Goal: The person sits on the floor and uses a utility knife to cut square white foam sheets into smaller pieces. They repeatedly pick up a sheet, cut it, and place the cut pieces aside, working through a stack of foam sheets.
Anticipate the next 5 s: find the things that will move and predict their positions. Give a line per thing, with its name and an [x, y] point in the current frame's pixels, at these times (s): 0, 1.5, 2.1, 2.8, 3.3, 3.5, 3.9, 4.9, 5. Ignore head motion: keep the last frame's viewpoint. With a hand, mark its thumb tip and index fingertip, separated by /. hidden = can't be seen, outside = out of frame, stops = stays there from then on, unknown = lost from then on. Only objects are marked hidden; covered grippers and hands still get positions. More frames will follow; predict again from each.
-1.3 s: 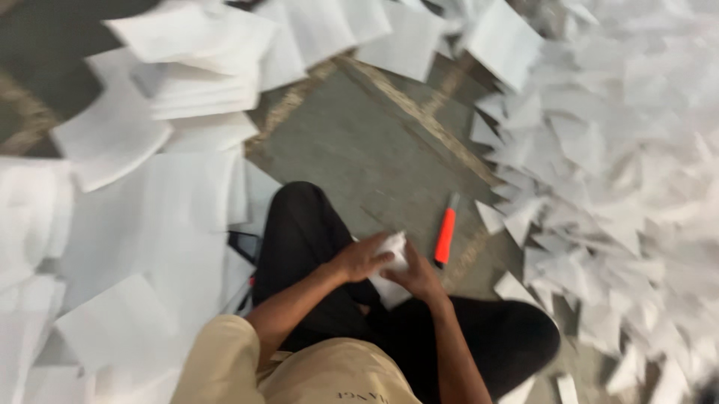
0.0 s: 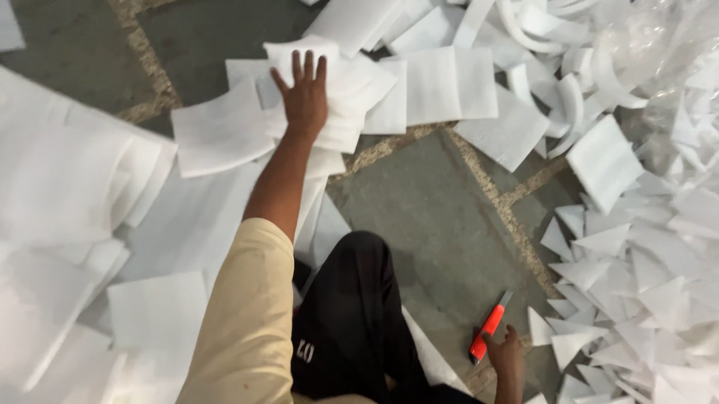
orange utility knife: [489, 330] [566, 385] [570, 352] [561, 364] [537, 353] [512, 337] [500, 328] [494, 324] [494, 323]
square white foam sheet: [303, 70] [519, 373] [526, 366] [509, 269] [466, 288] [462, 288] [464, 278] [465, 282] [465, 295]
left hand: [318, 90]/[321, 59] [496, 334]/[491, 291] [485, 369]/[511, 366] [459, 259]/[459, 240] [435, 304]/[431, 305] [437, 305]/[432, 297] [426, 287]/[452, 266] [443, 290]/[446, 289] [446, 304]/[447, 305]
right hand: [479, 326]/[512, 316] [531, 375]/[529, 363] [538, 342]/[531, 330] [538, 351]/[541, 347] [516, 344]/[520, 337] [493, 337]/[497, 328] [484, 335]/[494, 323] [477, 333]/[487, 325] [477, 332]/[486, 323]

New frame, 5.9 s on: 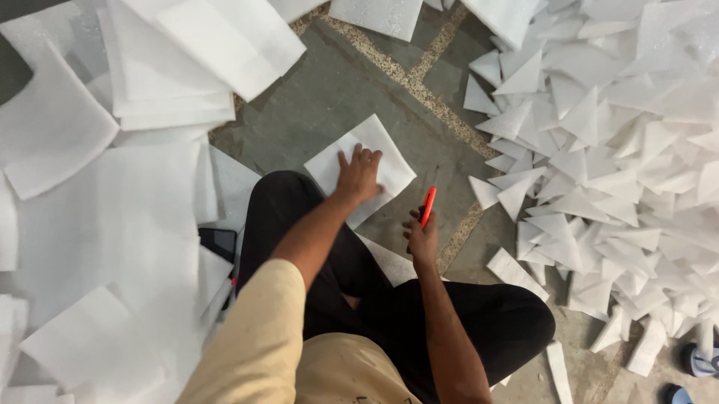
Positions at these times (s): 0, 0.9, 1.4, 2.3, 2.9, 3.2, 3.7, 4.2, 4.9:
orange utility knife: [427, 208] [424, 200] [409, 162] [401, 240] [430, 188] [524, 259] [401, 199] [389, 144] [389, 219]
square white foam sheet: [361, 169] [363, 155] [367, 160] [371, 160] [366, 172] [376, 173] [381, 171] stops
thin white foam strip: hidden hidden hidden hidden [423, 162] [553, 229] hidden hidden hidden
left hand: [377, 189]/[377, 156] [363, 179]/[391, 163] [374, 186]/[395, 152] [375, 200]/[396, 147] [379, 213]/[387, 168] [383, 171]/[387, 144] [371, 195]/[375, 149] stops
right hand: [413, 220]/[419, 208] [410, 210]/[416, 201] [402, 183]/[414, 154] [398, 258]/[407, 229] [418, 201]/[417, 206] [510, 247]/[516, 247] [395, 215]/[412, 196] [384, 166]/[391, 137] [392, 239]/[391, 211]

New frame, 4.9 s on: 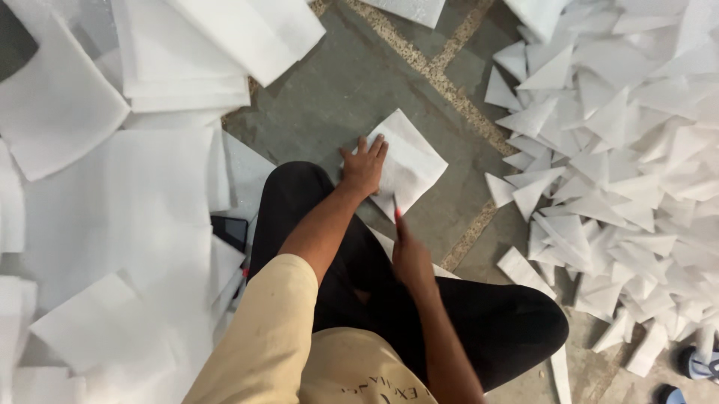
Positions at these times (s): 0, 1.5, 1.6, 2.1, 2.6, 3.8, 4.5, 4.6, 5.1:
orange utility knife: [399, 220] [410, 132] [410, 137] [397, 259] [409, 172] [408, 240] [408, 151] [408, 150] [399, 246]
left hand: [376, 193]/[385, 141] [386, 196]/[394, 149] [385, 196]/[394, 149] [387, 198]/[393, 152] [385, 192]/[391, 150] [381, 180]/[383, 172] [383, 177]/[390, 146] [383, 178]/[390, 147] [385, 187]/[388, 148]
right hand: [401, 240]/[402, 211] [407, 151]/[413, 126] [409, 158]/[414, 134] [397, 280]/[403, 253] [404, 192]/[416, 167] [405, 265]/[415, 236] [403, 172]/[412, 146] [401, 166]/[411, 141] [399, 270]/[405, 243]

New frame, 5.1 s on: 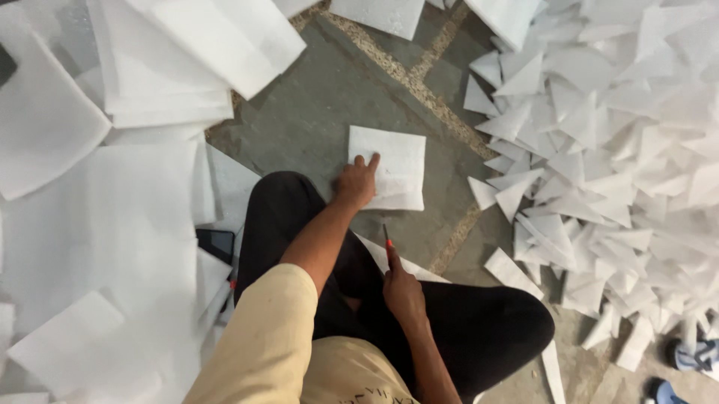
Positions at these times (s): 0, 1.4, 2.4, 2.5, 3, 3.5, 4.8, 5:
orange utility knife: [390, 249] [417, 204] [430, 220] [422, 226] [401, 257] [411, 247] [452, 250] [442, 243]
square white foam sheet: [385, 168] [387, 193] [401, 215] [393, 225] [372, 194] [397, 256] [432, 292] [420, 291]
left hand: [373, 193]/[374, 155] [388, 192]/[387, 181] [391, 214]/[394, 195] [389, 207]/[390, 192] [369, 185]/[360, 167] [387, 267]/[402, 237] [436, 319]/[439, 246] [422, 312]/[423, 245]
right hand: [391, 273]/[395, 246] [408, 205]/[406, 191] [404, 228]/[404, 222] [397, 230]/[398, 227] [387, 252]/[396, 242] [399, 269]/[409, 239] [446, 260]/[456, 245] [439, 254]/[444, 240]

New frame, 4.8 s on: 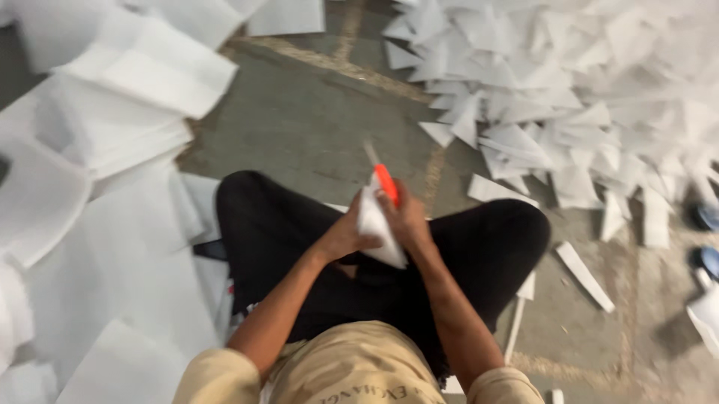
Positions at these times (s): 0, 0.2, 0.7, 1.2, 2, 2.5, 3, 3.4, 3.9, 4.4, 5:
orange utility knife: [385, 185] [369, 181] [369, 171] [369, 161] [367, 169] [374, 170] [425, 137] [413, 153] [423, 146] [376, 164] [317, 127]
square white foam sheet: [380, 228] [368, 231] [445, 231] [487, 13] hidden hidden hidden hidden hidden hidden hidden
square white foam sheet: [169, 65] [169, 65] [169, 65] [169, 65] [169, 65] [140, 65] [359, 139] [360, 174] [321, 158] [320, 144] [316, 146]
left hand: [382, 246]/[370, 186] [369, 245]/[361, 192] [438, 240]/[479, 207] [491, 61]/outside [188, 209]/[139, 194] [180, 100]/[185, 106] [314, 176]/[310, 157] [314, 152]/[334, 153] [299, 176]/[284, 185] [315, 178]/[307, 135] [314, 180]/[305, 132]
right hand: [380, 194]/[391, 182] [367, 190]/[375, 180] [373, 176]/[378, 174] [369, 172]/[376, 166] [365, 179]/[375, 169] [373, 182]/[381, 169] [400, 146]/[406, 139] [393, 164]/[393, 168] [408, 156]/[414, 148] [375, 181]/[379, 159] [324, 147]/[319, 119]

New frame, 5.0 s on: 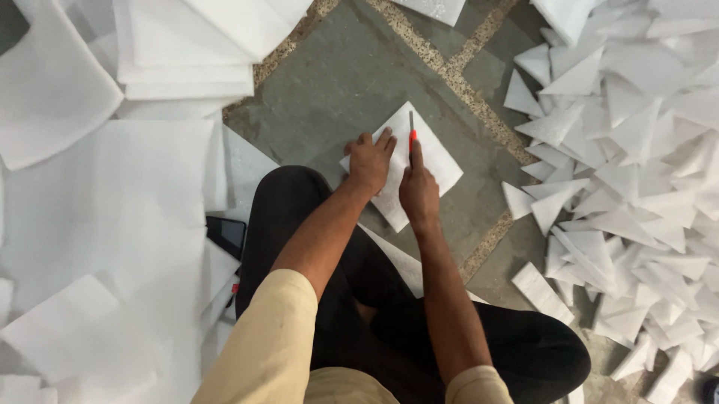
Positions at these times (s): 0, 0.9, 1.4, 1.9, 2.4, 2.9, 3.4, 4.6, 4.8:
orange utility knife: [412, 144] [405, 252] [410, 248] [414, 144] [412, 124] [401, 266] [415, 169] [405, 261] [410, 254]
left hand: [374, 191]/[393, 136] [375, 191]/[394, 134] [387, 191]/[381, 147] [381, 196]/[390, 136] [384, 196]/[392, 135] [385, 195]/[388, 140] [386, 197]/[391, 146] [385, 175]/[385, 149] [386, 186]/[387, 186]
right hand: [407, 169]/[419, 137] [406, 278]/[409, 246] [411, 276]/[419, 245] [411, 168]/[419, 137] [410, 145]/[414, 119] [403, 292]/[409, 261] [409, 192]/[421, 162] [406, 291]/[413, 259] [408, 279]/[417, 248]

